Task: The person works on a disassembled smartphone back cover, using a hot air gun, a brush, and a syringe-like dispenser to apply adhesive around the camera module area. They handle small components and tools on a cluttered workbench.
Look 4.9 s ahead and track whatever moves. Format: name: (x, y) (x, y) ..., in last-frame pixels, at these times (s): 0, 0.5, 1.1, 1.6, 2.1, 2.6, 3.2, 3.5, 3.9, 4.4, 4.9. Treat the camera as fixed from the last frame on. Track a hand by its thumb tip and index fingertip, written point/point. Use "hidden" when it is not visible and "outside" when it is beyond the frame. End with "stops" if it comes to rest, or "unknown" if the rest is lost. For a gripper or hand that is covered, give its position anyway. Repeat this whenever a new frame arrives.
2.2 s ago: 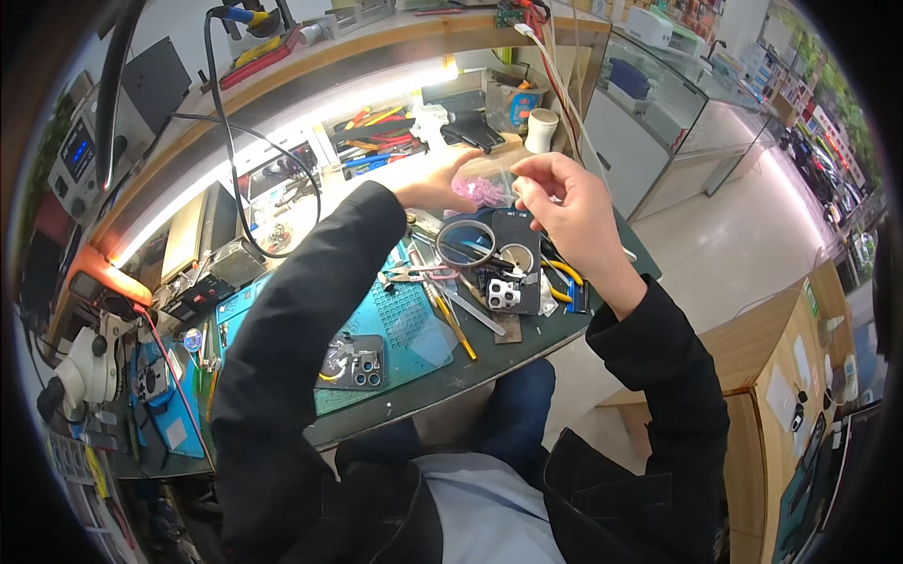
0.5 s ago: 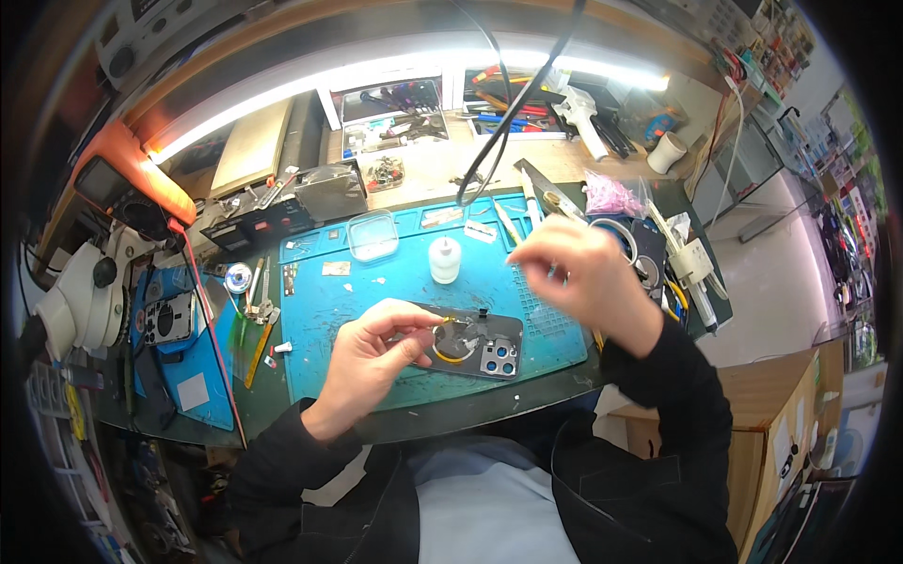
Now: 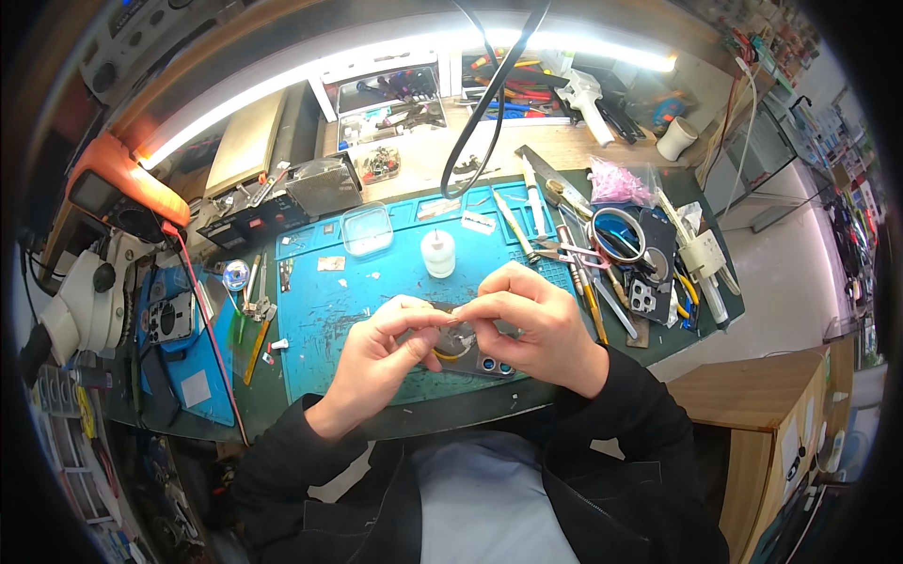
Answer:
pink dispensing needle tip: (450, 320) (449, 322) (446, 318) (433, 325) (431, 320) (423, 318) (435, 341) (442, 359) (601, 444) (638, 437) (631, 436)
beige glue dispenser gun with syringe: (700, 255) (700, 255) (700, 255) (700, 255) (700, 255) (700, 255) (700, 250) (704, 244) (802, 400) (740, 439) (737, 464)
left hand: (433, 334)/(454, 322) (433, 332)/(451, 326) (432, 332)/(450, 319) (436, 335)/(440, 298) (434, 330)/(438, 297) (413, 320)/(430, 310) (422, 344)/(424, 338) (432, 361)/(434, 356) (588, 434)/(591, 427) (626, 436)/(632, 430) (619, 438)/(621, 431)
right hand: (482, 322)/(466, 315) (480, 322)/(465, 315) (481, 324)/(462, 314) (467, 324)/(452, 299) (465, 323)/(454, 301) (530, 240)/(523, 234) (691, 271)/(710, 249) (706, 277)/(726, 242) (788, 393)/(789, 346) (732, 427)/(736, 377) (716, 453)/(736, 390)

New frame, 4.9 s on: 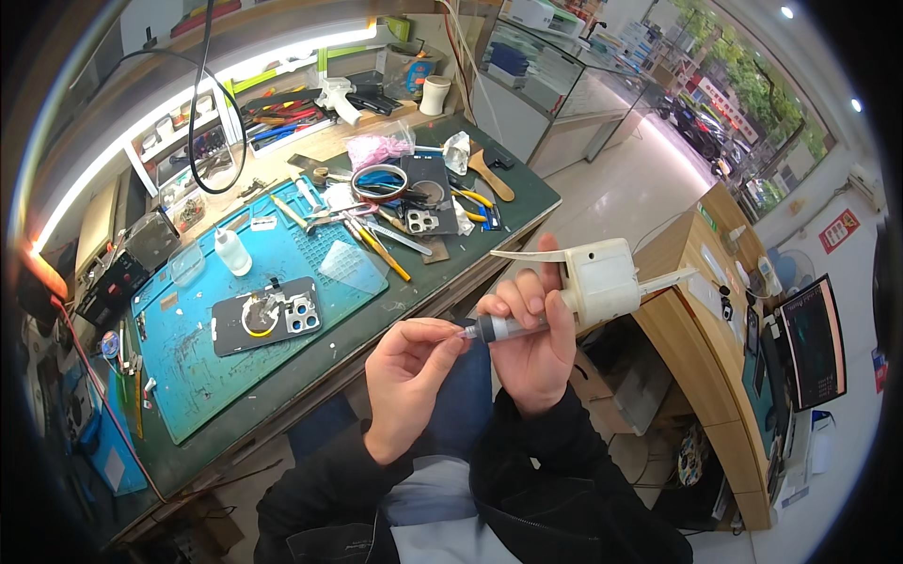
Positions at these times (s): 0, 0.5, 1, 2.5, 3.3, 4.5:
pink dispensing needle tip: (464, 334) (469, 349) (481, 407) (452, 319) (398, 293) (275, 288)
beige glue dispenser gun with syringe: (587, 286) (579, 290) (553, 335) (505, 248) (419, 217) (193, 224)
left hand: (453, 342)/(450, 334) (457, 352)/(468, 365) (474, 413)/(473, 409) (194, 403)/(165, 370) (216, 408)/(197, 369) (260, 333)/(255, 309)
right hand: (558, 295)/(540, 231) (551, 310)/(533, 241) (546, 367)/(522, 318) (531, 244)/(513, 237) (471, 218)/(448, 173) (302, 225)/(292, 222)

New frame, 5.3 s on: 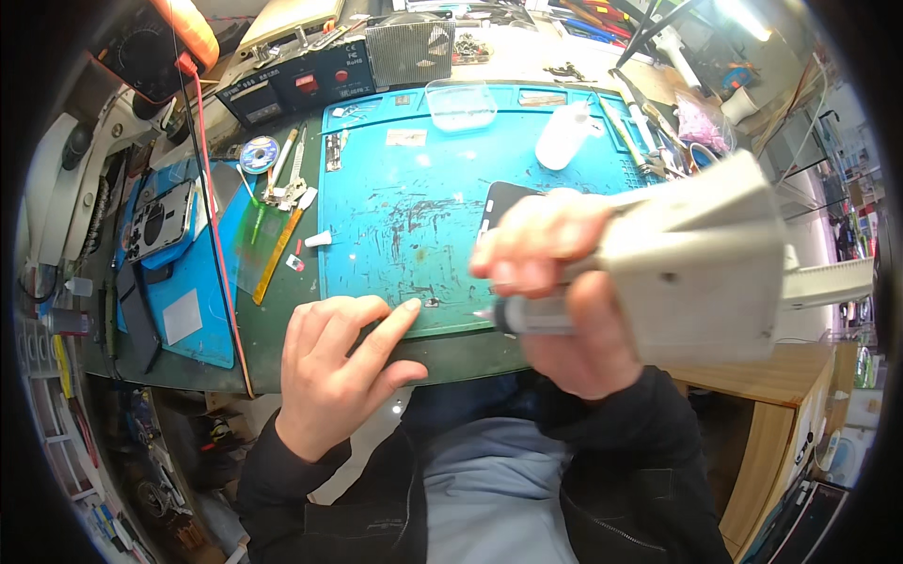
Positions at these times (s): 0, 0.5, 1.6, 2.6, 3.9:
pink dispensing needle tip: (484, 313) (404, 298) stops
beige glue dispenser gun with syringe: (680, 268) (564, 217) (545, 216) (540, 215) (536, 213)
left hand: (425, 363)/(410, 310) (443, 381)/(422, 314) (435, 373)/(421, 315) unknown
right hand: (589, 294)/(559, 243) (475, 243)/(460, 216) (470, 241)/(462, 226) (458, 237)/(458, 230) (452, 234)/(456, 230)

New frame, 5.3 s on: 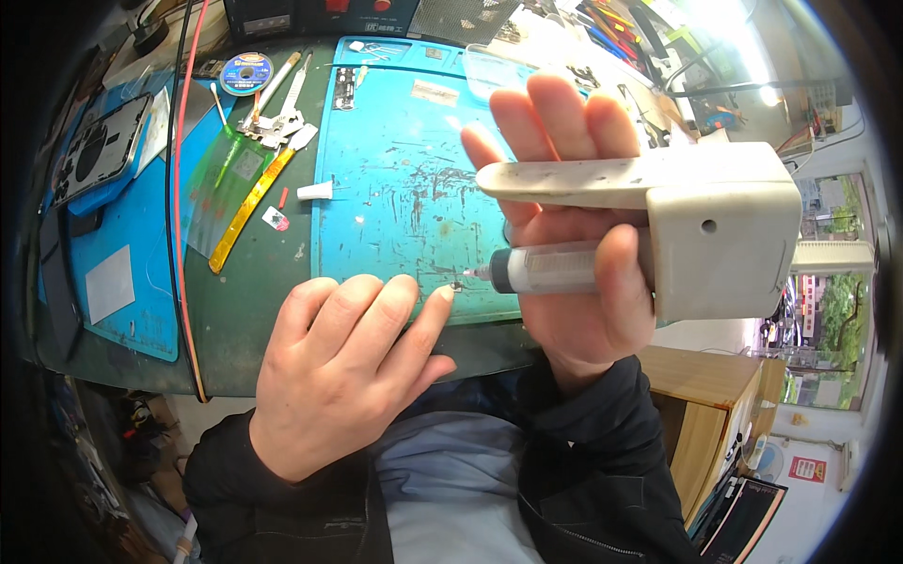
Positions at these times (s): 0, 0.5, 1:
right hand: (634, 255)/(583, 97) (637, 245)/(590, 216) (613, 232)/(572, 217)

